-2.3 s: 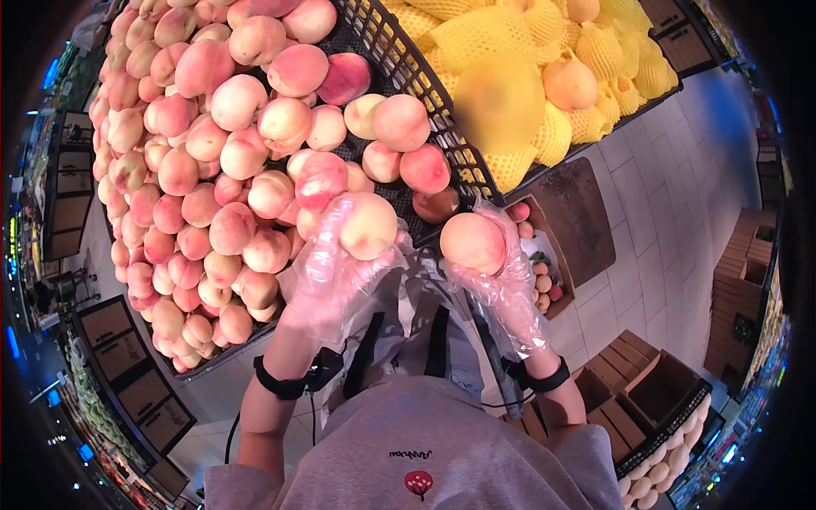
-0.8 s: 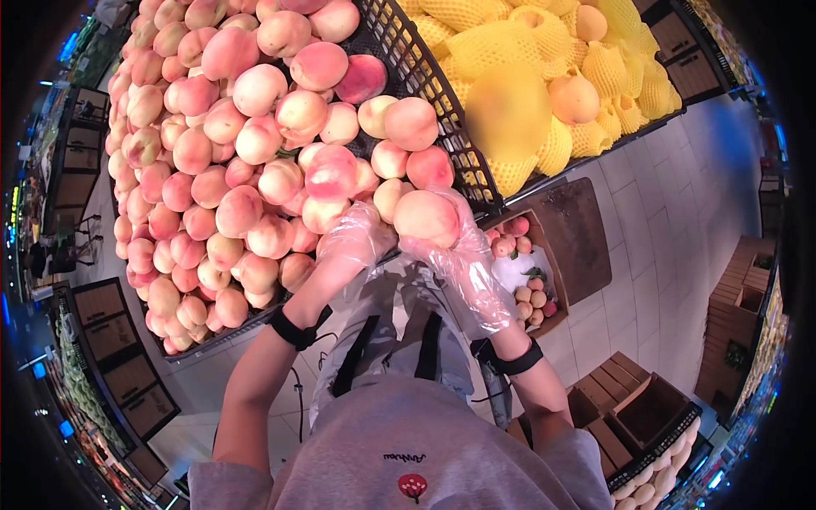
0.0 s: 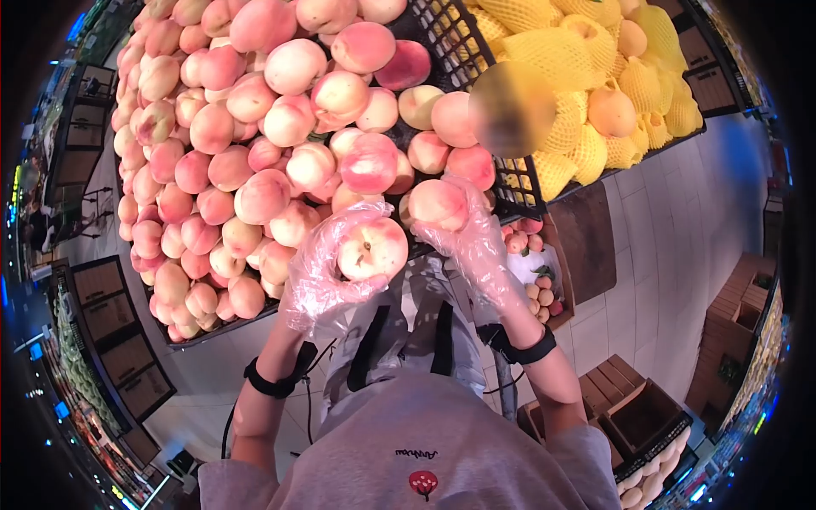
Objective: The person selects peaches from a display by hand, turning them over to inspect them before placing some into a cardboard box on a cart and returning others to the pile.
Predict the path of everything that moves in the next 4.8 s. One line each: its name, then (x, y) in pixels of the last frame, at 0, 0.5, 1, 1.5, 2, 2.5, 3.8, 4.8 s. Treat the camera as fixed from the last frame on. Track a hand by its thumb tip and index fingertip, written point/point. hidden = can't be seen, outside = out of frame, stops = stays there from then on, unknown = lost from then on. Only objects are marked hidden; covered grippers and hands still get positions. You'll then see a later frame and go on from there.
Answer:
pink and cream peach: (437, 205) (400, 208) (417, 201) (401, 224) (392, 233) stops
blemished pale peach: (372, 249) (333, 253) (338, 243) (332, 246) (301, 227) (361, 231) (526, 332) (567, 368)
left hand: (389, 278)/(377, 211) (310, 281)/(306, 244) (291, 297)/(282, 267) (290, 298)/(277, 262) (285, 287)/(271, 237) (361, 289)/(331, 207) (433, 263)/(435, 222) (579, 307)/(579, 290)
right hand: (416, 227)/(441, 181) (402, 231)/(398, 168) (414, 229)/(411, 171) (390, 254)/(380, 199) (407, 243)/(418, 188) (366, 285)/(374, 188) (584, 340)/(524, 274) (560, 368)/(578, 364)

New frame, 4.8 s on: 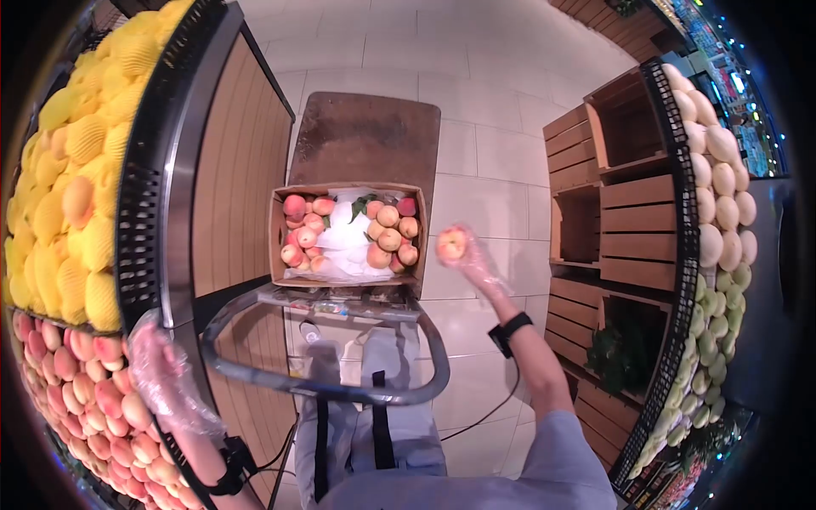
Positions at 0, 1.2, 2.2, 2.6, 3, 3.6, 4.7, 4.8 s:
blemished pale peach: (451, 244) (408, 226) (342, 252) hidden hidden hidden hidden hidden
mottled red peach: (107, 400) (107, 400) (107, 400) (107, 400) (109, 398) (101, 392) (116, 382) (109, 383)
left hand: (150, 338)/(150, 319) (143, 415)/(134, 396) (109, 437)/(103, 421) (119, 496)/(112, 486) (123, 461)/(118, 451) (95, 444)/(90, 431) (71, 413)/(58, 406) (66, 394)/(51, 388)
right hand: (436, 259)/(450, 226) (404, 252)/(402, 226) (427, 289)/(421, 278) (115, 449)/(108, 435) (108, 427)/(89, 398) (66, 400)/(82, 399) (99, 411)/(79, 402) (87, 409)/(67, 395)

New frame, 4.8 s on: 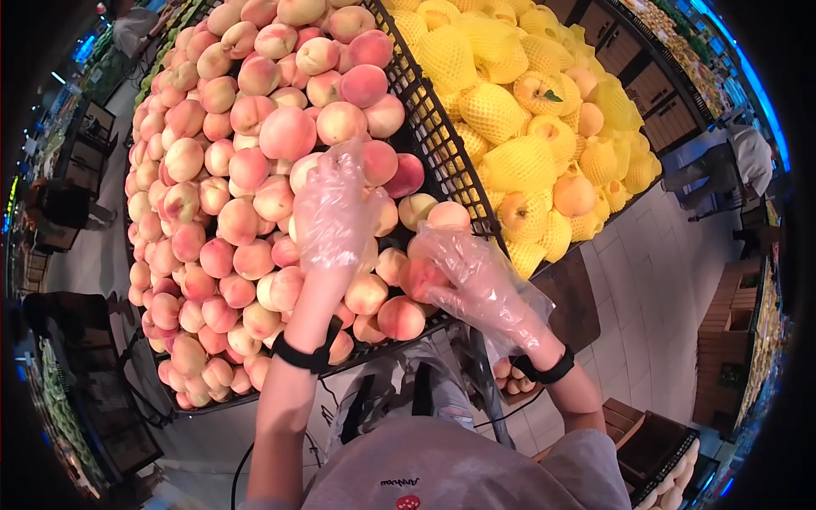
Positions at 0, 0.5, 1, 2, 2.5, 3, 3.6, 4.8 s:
rosy pink peach: (374, 162) (369, 159) (364, 225) (417, 179) (424, 180) stops
red and yellow peach: (353, 206) (353, 206) (353, 206) (353, 206) (353, 205) (361, 210) (333, 217) (324, 234)
left hand: (371, 200)/(359, 154) (382, 165)/(369, 140) (361, 246)/(364, 223) (311, 193)/(311, 183) (359, 229)/(360, 186) (361, 228)/(354, 176) (350, 245)/(317, 187) (348, 264)/(311, 201)
right hand: (430, 289)/(423, 241) (475, 247)/(475, 217) (431, 251)/(424, 187) (421, 190)/(404, 151) (420, 198)/(415, 154) (409, 224)/(395, 198) (373, 221)/(359, 194) (354, 229)/(347, 201)

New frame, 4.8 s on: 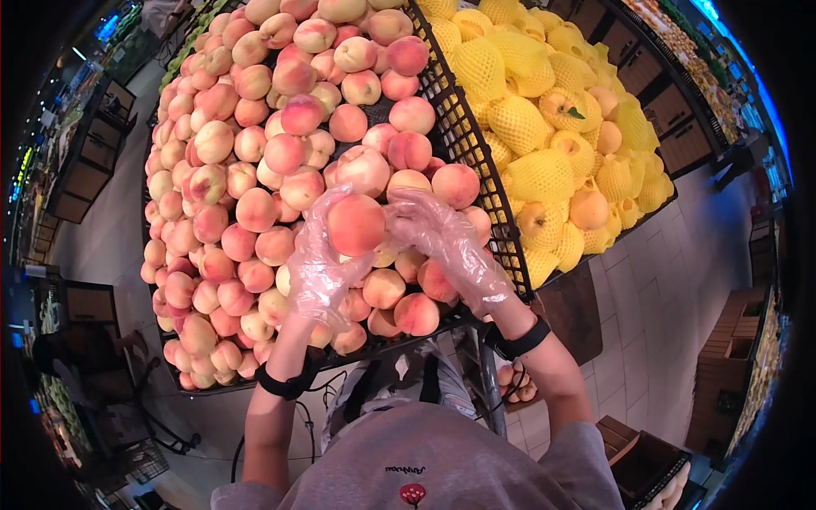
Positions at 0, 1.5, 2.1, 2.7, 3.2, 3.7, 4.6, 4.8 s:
red and yellow peach: (356, 224) (454, 132) (451, 124) (435, 141) stops
large blushed peach: hidden hidden (370, 109) (319, 121) (353, 155) (337, 213) (258, 266) (240, 248)
left hand: (376, 256)/(346, 192) (404, 167)/(386, 142) (370, 110)/(346, 99) (343, 155)/(289, 107) (362, 185)/(319, 135) (340, 264)/(336, 207) (323, 317)/(251, 198) (306, 294)/(236, 190)
right hand: (387, 222)/(380, 195) (446, 158)/(460, 105) (440, 148)/(451, 96) (425, 163)/(431, 120) (432, 128)/(427, 99) (483, 231)/(475, 215) (249, 263)/(243, 197) (207, 266)/(211, 197)

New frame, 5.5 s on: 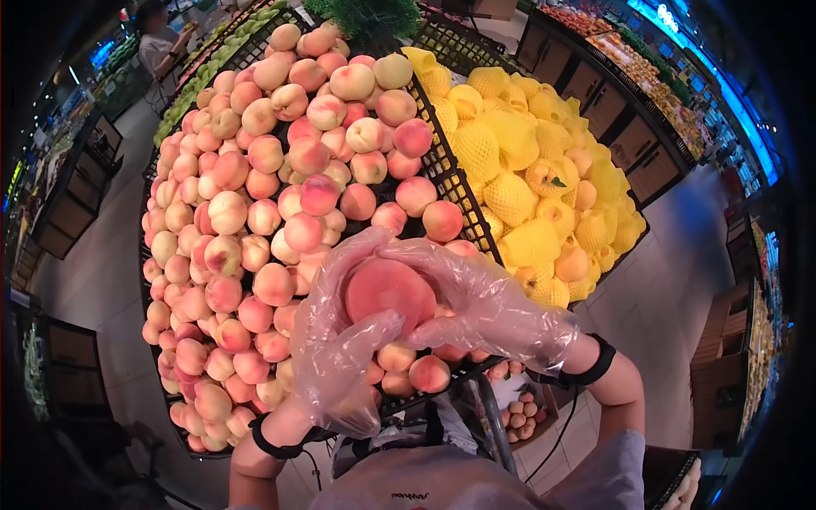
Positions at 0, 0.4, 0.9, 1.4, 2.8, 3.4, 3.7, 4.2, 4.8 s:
large blushed peach: (389, 297) (411, 292) (421, 272) (437, 176) stops
left hand: (391, 320)/(366, 251) (409, 271)/(407, 251) (388, 263)/(396, 248) (272, 184)/(268, 160) (435, 155)/(410, 118) (427, 167)/(409, 134) (432, 169)/(415, 136) (443, 160)/(432, 128) (432, 152)/(412, 115)
right hand: (404, 345)/(377, 253) (412, 323)/(410, 260) (413, 303)/(418, 243) (432, 196)/(440, 178) (427, 205)/(420, 210) (426, 203)/(420, 207) (432, 201)/(426, 204) (435, 200)/(428, 205) (480, 197)/(476, 208)

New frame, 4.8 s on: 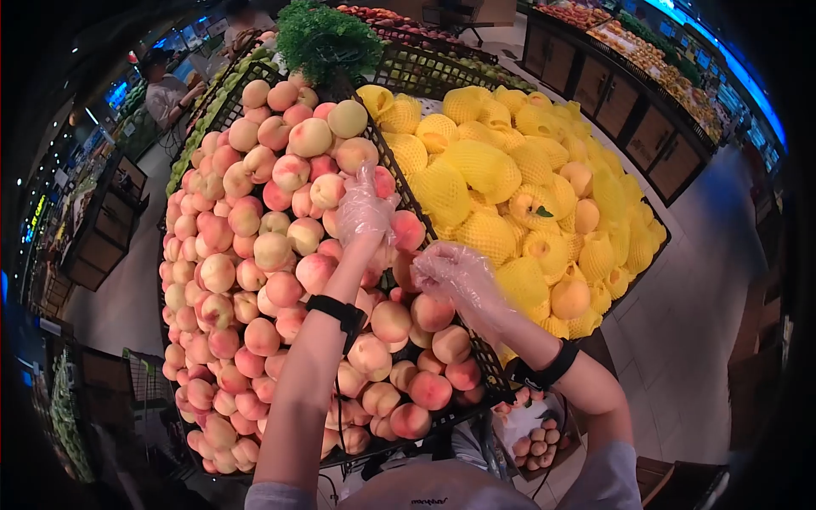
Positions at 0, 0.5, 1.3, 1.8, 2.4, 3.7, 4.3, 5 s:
deep pink peach: (376, 182) (363, 225) (352, 298) (358, 297) (396, 249) (378, 157) (370, 207) hidden
pink and cream peach: (329, 191) (329, 191) (329, 191) (329, 191) (329, 191) (289, 174) (309, 187) (318, 215)
left hand: (395, 200)/(370, 162) (384, 244)/(357, 192) (331, 306)/(326, 294) (320, 306)/(316, 304) (410, 420)/(421, 409) (314, 199)/(301, 171) (312, 176)/(311, 171) (313, 239)/(301, 217)
right hand: (421, 258)/(419, 269) (389, 270)/(392, 217) (345, 320)/(342, 252) (349, 325)/(345, 260) (426, 210)/(366, 237) (364, 175)/(378, 147) (369, 215)/(375, 193) (300, 249)/(303, 195)

